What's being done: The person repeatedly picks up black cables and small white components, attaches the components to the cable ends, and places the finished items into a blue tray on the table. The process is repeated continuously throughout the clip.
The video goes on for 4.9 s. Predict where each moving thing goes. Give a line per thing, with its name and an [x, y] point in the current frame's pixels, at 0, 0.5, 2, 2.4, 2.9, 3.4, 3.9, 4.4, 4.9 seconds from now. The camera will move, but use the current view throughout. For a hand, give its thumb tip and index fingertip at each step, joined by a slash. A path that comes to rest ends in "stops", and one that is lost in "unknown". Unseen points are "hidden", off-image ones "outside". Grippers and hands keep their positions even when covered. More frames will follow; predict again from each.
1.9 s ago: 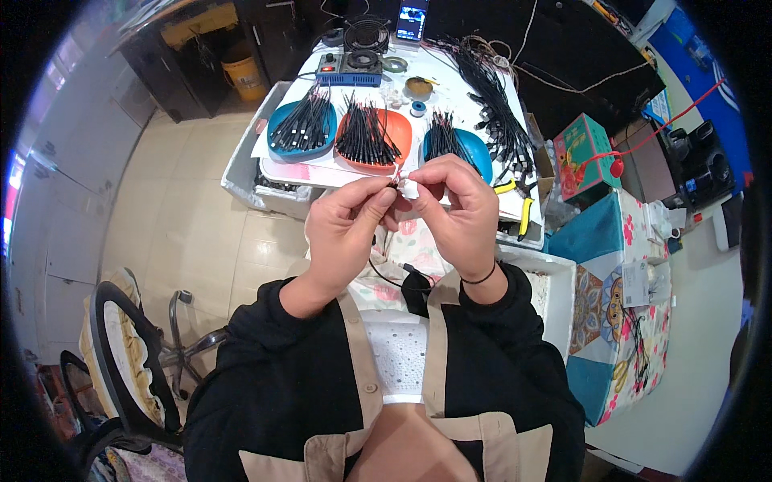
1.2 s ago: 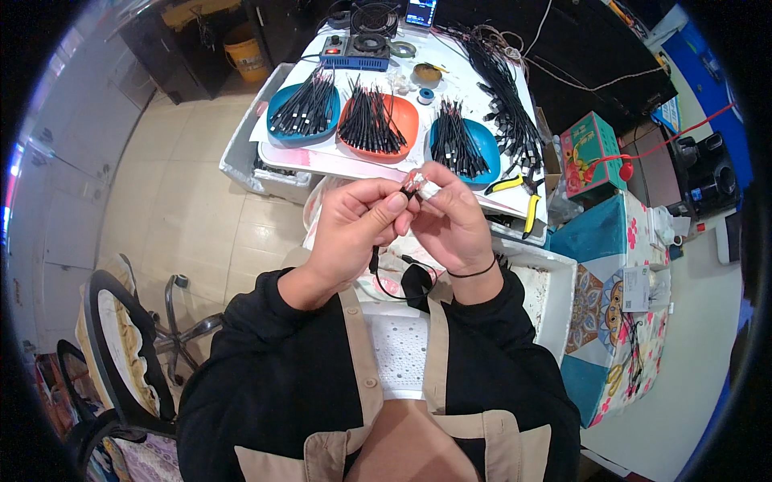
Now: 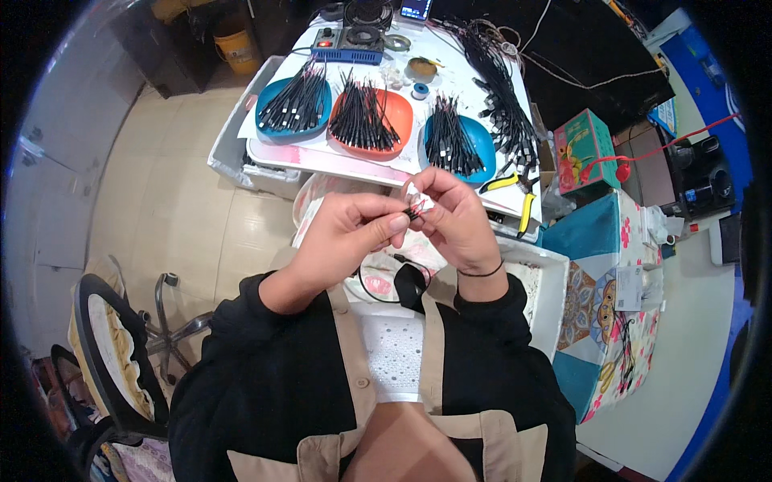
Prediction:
black multi-head charging cable: [368, 259] [362, 264] [380, 228] [402, 237] [388, 245] [376, 254] [383, 253] [390, 256] [401, 268]
left hand: [404, 221]/[416, 219] [398, 216]/[406, 219] [398, 242]/[412, 225] [400, 242]/[410, 229] [387, 252]/[393, 245] [383, 253]/[392, 247] [389, 250]/[398, 247] [395, 260]/[402, 252] [398, 271]/[405, 260]
right hand: [420, 204]/[413, 190] [440, 172]/[432, 172] [433, 232]/[419, 232] [435, 237]/[435, 221] [433, 253]/[427, 224] [441, 240]/[441, 224] [419, 250]/[421, 238] [427, 264]/[428, 242] [426, 274]/[411, 268]

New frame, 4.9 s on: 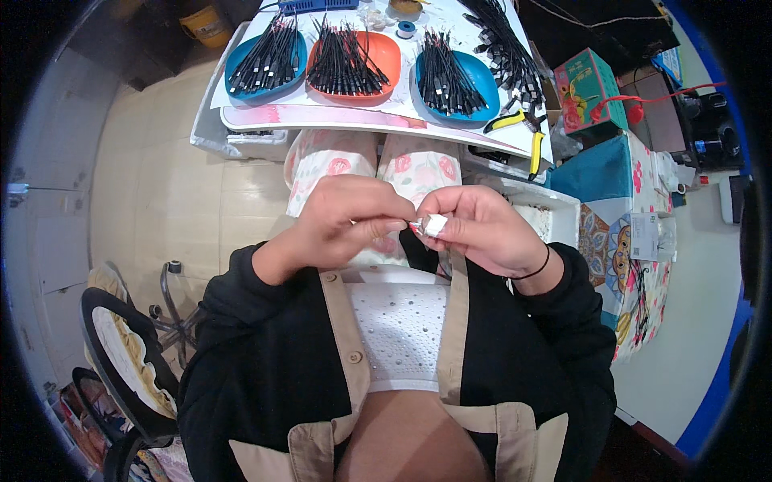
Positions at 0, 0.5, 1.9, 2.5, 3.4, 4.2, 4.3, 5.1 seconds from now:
black multi-head charging cable: [404, 224] [388, 215] [346, 50] [329, 61] [275, 68] [272, 73] [279, 60] [680, 269]
left hand: [401, 228]/[407, 215] [398, 210]/[409, 208] [410, 3]/[411, 0] [404, 9]/[403, 9] outside outside outside [517, 118]/[519, 89]
right hand: [433, 229]/[415, 223] [427, 210]/[429, 196] [442, 116]/[436, 103] [442, 120]/[436, 105] [434, 134]/[423, 120] [436, 136]/[430, 120] [440, 139]/[432, 122] [663, 272]/[648, 263]

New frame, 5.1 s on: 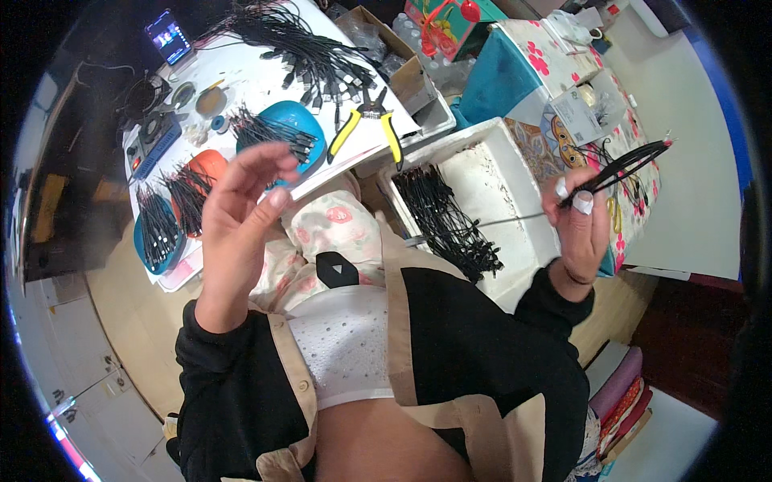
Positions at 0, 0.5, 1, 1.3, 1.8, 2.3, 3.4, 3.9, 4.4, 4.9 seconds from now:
black multi-head charging cable: [613, 172] [439, 212] hidden hidden hidden hidden hidden hidden hidden hidden
short black cable with silver plug: hidden hidden hidden [153, 209] [126, 214] [179, 218] [204, 251] [193, 250] [201, 245] [211, 228]
short black connector cable: hidden hidden hidden hidden [204, 149] [217, 201] [224, 194] [211, 209] [227, 244] [213, 226]
left hand: [287, 193]/[283, 150] [255, 240]/[257, 230] [162, 208]/[157, 218] [170, 206]/[164, 213] [130, 215]/[127, 211] [177, 225]/[185, 215] [190, 228]/[202, 224] [182, 234]/[182, 223] [189, 226]/[195, 216] [202, 220]/[205, 208]
right hand: [586, 193]/[562, 188] [437, 208]/[442, 211] [383, 222]/[396, 224] [220, 168]/[231, 164] [207, 154]/[213, 150] [200, 197]/[192, 192] [200, 204]/[195, 198] [210, 212]/[202, 205] [218, 235]/[222, 244] [214, 211]/[208, 196]

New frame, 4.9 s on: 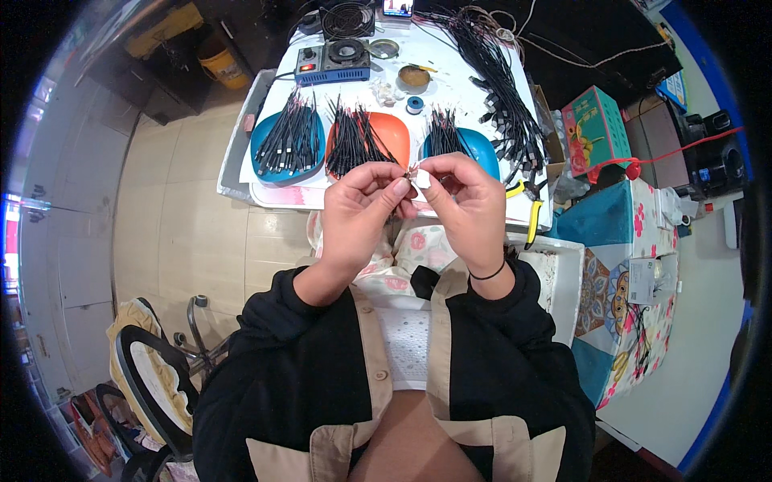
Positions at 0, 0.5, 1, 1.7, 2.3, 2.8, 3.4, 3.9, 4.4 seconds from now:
short black cable with silver plug: [402, 193] [395, 221] [401, 210] [399, 207] [390, 190] [410, 215] [415, 197] stops
short black connector cable: [405, 193] [398, 223] [403, 210] [400, 207] [390, 193] [413, 215] [416, 197] stops
short black connector cable: hidden hidden hidden hidden [487, 139] [425, 220] [420, 194] [411, 198] [414, 197]
left hand: [402, 181]/[407, 173] [398, 193]/[410, 196] [408, 195]/[419, 195] [413, 212]/[418, 201] [395, 171]/[404, 170] [417, 184]/[427, 181] [417, 194]/[426, 189] [408, 191]/[414, 183] [411, 198]/[416, 187]
right hand: [418, 183]/[420, 167] [424, 188]/[419, 168] [431, 187]/[421, 177] [427, 189]/[412, 185] [486, 148]/[490, 149] [428, 217]/[422, 208] [437, 192]/[439, 180] [435, 191]/[437, 184] [434, 187]/[435, 177]

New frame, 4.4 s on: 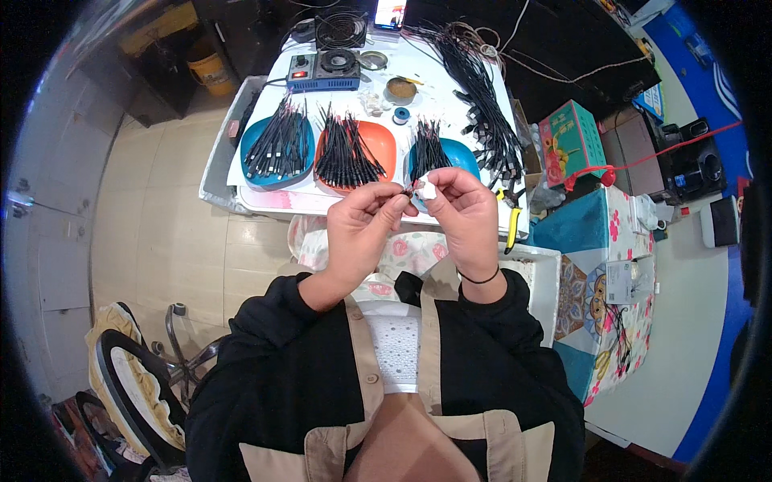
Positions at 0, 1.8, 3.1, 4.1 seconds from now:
short black cable with silver plug: [401, 202] [351, 172] [390, 229] [378, 237]
short black connector cable: [402, 202] [353, 172] [394, 229] [379, 237]
short black connector cable: [404, 200] [354, 172] [397, 232] [381, 237]
long black USB cable: hidden [475, 69] [445, 217] [373, 282]
left hand: [401, 201]/[405, 191] [352, 168]/[362, 172] [379, 179]/[406, 163] [380, 224]/[393, 217]
right hand: [423, 190]/[424, 182] [465, 41]/[465, 39] [452, 228]/[474, 239] [406, 219]/[406, 207]

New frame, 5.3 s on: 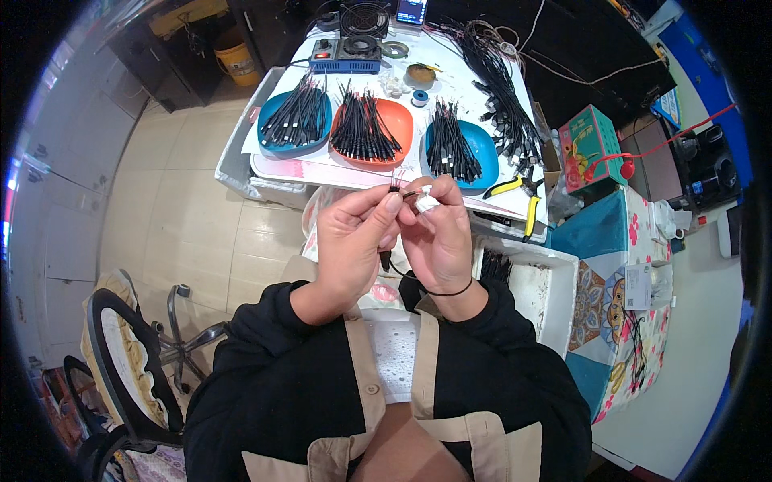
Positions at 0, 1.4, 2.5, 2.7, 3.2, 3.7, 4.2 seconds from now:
short black cable with silver plug: [388, 227] [419, 234] [435, 128] [395, 163] [387, 259] [343, 193] [395, 205]
short black connector cable: [390, 227] [419, 236] [436, 128] [396, 163] [389, 259] [345, 193] [397, 205]
short black connector cable: [391, 227] [420, 237] [438, 128] [398, 163] [390, 262] [347, 193] [398, 205]
long black USB cable: [398, 270] [645, 336] [638, 349] stops
long black USB cable: hidden hidden [434, 184] [386, 225] [389, 317] [231, 252] [395, 208]
left hand: [392, 200]/[405, 188] [429, 206]/[437, 209] [437, 88]/[454, 92] [404, 124]/[420, 130] [386, 224]/[401, 239] [349, 197]/[357, 177] [396, 200]/[409, 190]
right hand: [426, 206]/[430, 196] [660, 311]/[666, 297] [440, 253]/[450, 248] [430, 274]/[432, 261] [428, 194]/[426, 175] [384, 196]/[387, 175] [425, 201]/[423, 184]

